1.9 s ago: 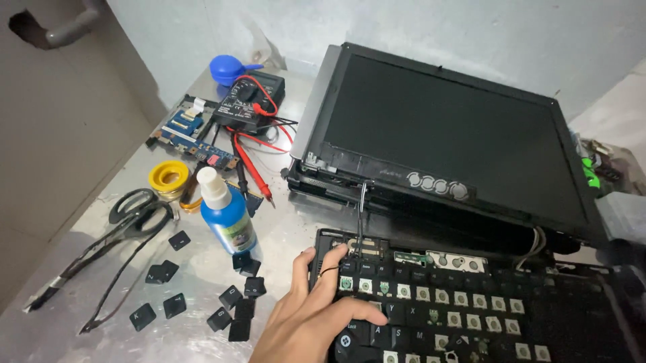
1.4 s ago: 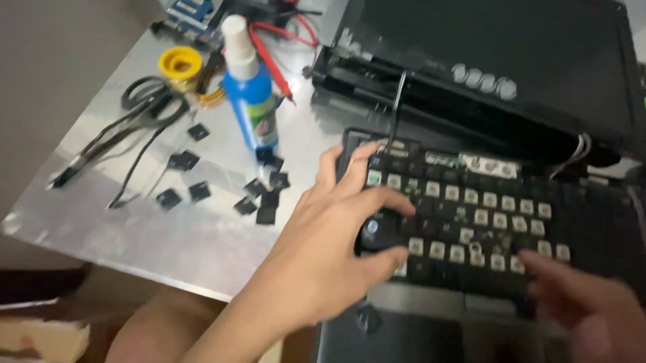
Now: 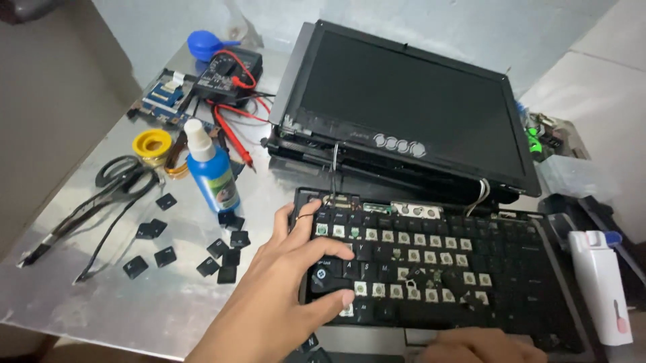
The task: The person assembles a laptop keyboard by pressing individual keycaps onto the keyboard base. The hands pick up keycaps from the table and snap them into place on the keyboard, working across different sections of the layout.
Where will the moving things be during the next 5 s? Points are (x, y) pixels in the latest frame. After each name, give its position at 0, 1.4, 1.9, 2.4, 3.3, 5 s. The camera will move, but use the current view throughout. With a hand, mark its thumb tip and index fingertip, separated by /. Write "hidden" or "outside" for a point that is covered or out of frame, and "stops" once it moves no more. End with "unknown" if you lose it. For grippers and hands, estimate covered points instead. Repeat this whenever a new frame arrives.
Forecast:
left hand: (348, 297)/(351, 266) (338, 258)/(341, 246) (337, 262)/(340, 248) (335, 265)/(339, 249) (338, 267)/(341, 249) (365, 340)/(368, 325)
right hand: outside/(407, 355) outside/(426, 344) unknown

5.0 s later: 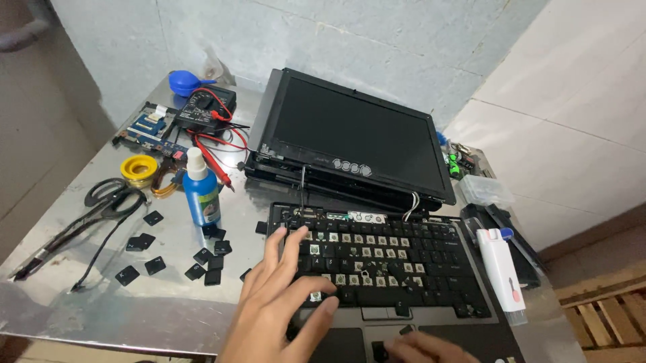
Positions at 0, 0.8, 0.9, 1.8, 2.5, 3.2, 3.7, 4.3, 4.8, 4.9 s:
black keycap: hidden hidden hidden (373, 314) (375, 320) (345, 253) (326, 271) (323, 275) stops
left hand: (332, 302)/(334, 296) (333, 339)/(297, 303) (332, 338)/(297, 301) (290, 324)/(286, 301) (287, 327)/(292, 301) (310, 318)/(305, 278) (306, 261)/(305, 255) (316, 267)/(314, 254) stops

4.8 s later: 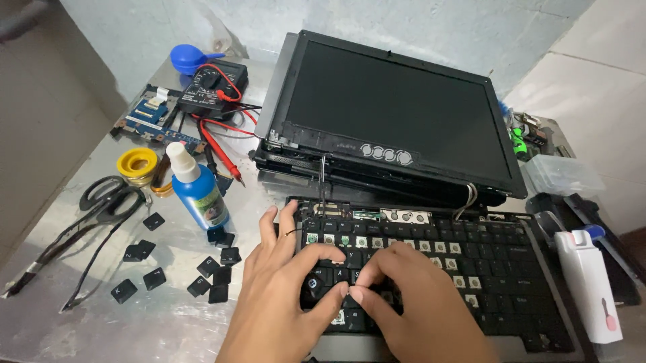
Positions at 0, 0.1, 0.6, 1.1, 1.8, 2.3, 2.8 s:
left hand: (340, 288)/(340, 266) (340, 288)/(340, 266) (339, 299)/(341, 260) (342, 290)/(343, 257) (336, 288)/(338, 257) (328, 307)/(329, 259) (327, 307)/(332, 260)
right hand: (357, 288)/(362, 292) (358, 289)/(362, 293) (355, 290)/(364, 299) (363, 289)/(369, 298) (394, 310)/(349, 293) (332, 324)/(333, 317) (345, 312)/(354, 325)

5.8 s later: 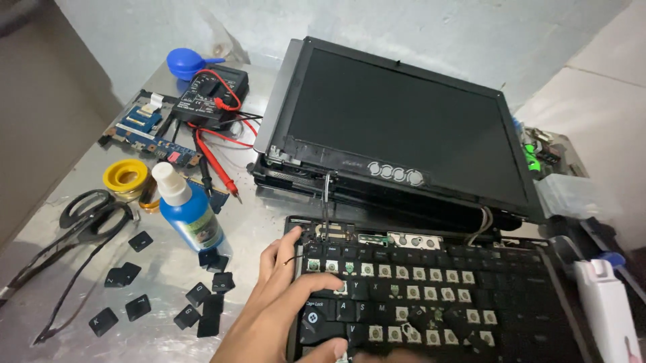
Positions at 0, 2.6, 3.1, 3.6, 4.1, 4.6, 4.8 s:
black keycap: hidden hidden (373, 270) (339, 287) (330, 286) stops
left hand: (345, 332)/(341, 291) (351, 341)/(350, 345) (324, 297)/(326, 290) (310, 293)/(316, 291) (317, 311)/(334, 301) (309, 307)/(322, 288) (303, 303)/(320, 293)

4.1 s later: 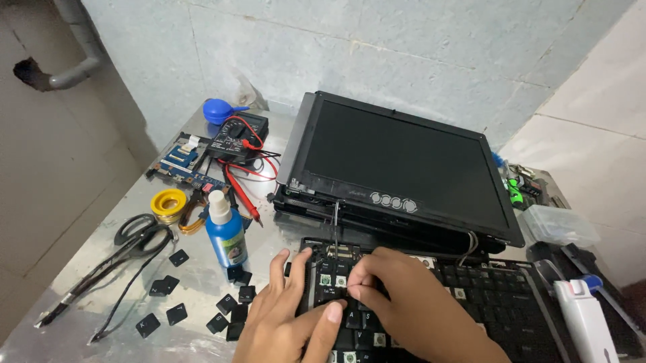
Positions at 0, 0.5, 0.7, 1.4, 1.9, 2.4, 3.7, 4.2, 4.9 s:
left hand: (335, 309)/(347, 307) (328, 305)/(336, 294) (324, 302)/(335, 299) (314, 305)/(333, 304) (318, 308)/(333, 303) (319, 309)/(333, 299) (315, 306)/(333, 295) (316, 306)/(333, 295) (316, 298)/(326, 288)
right hand: (355, 287)/(359, 299) (352, 292)/(353, 297) (351, 293)/(351, 299) (359, 297)/(360, 303) (363, 299)/(362, 308) (357, 295)/(358, 301) (351, 291)/(359, 301) (359, 296)/(359, 301) (387, 295)/(378, 297)

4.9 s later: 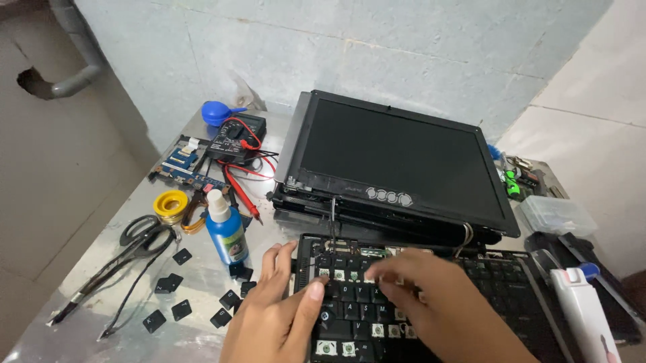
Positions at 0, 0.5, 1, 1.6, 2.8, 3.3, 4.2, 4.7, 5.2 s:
left hand: (313, 289)/(324, 280) (318, 283)/(332, 280) (326, 288)/(332, 281) stops
right hand: (383, 285)/(375, 288) (397, 324)/(350, 296) (385, 309)/(350, 291) (363, 314)/(353, 301) (365, 300)/(353, 295) (358, 300)/(356, 305) (373, 298)/(345, 292) (373, 308)/(347, 301) (372, 303)/(345, 294)

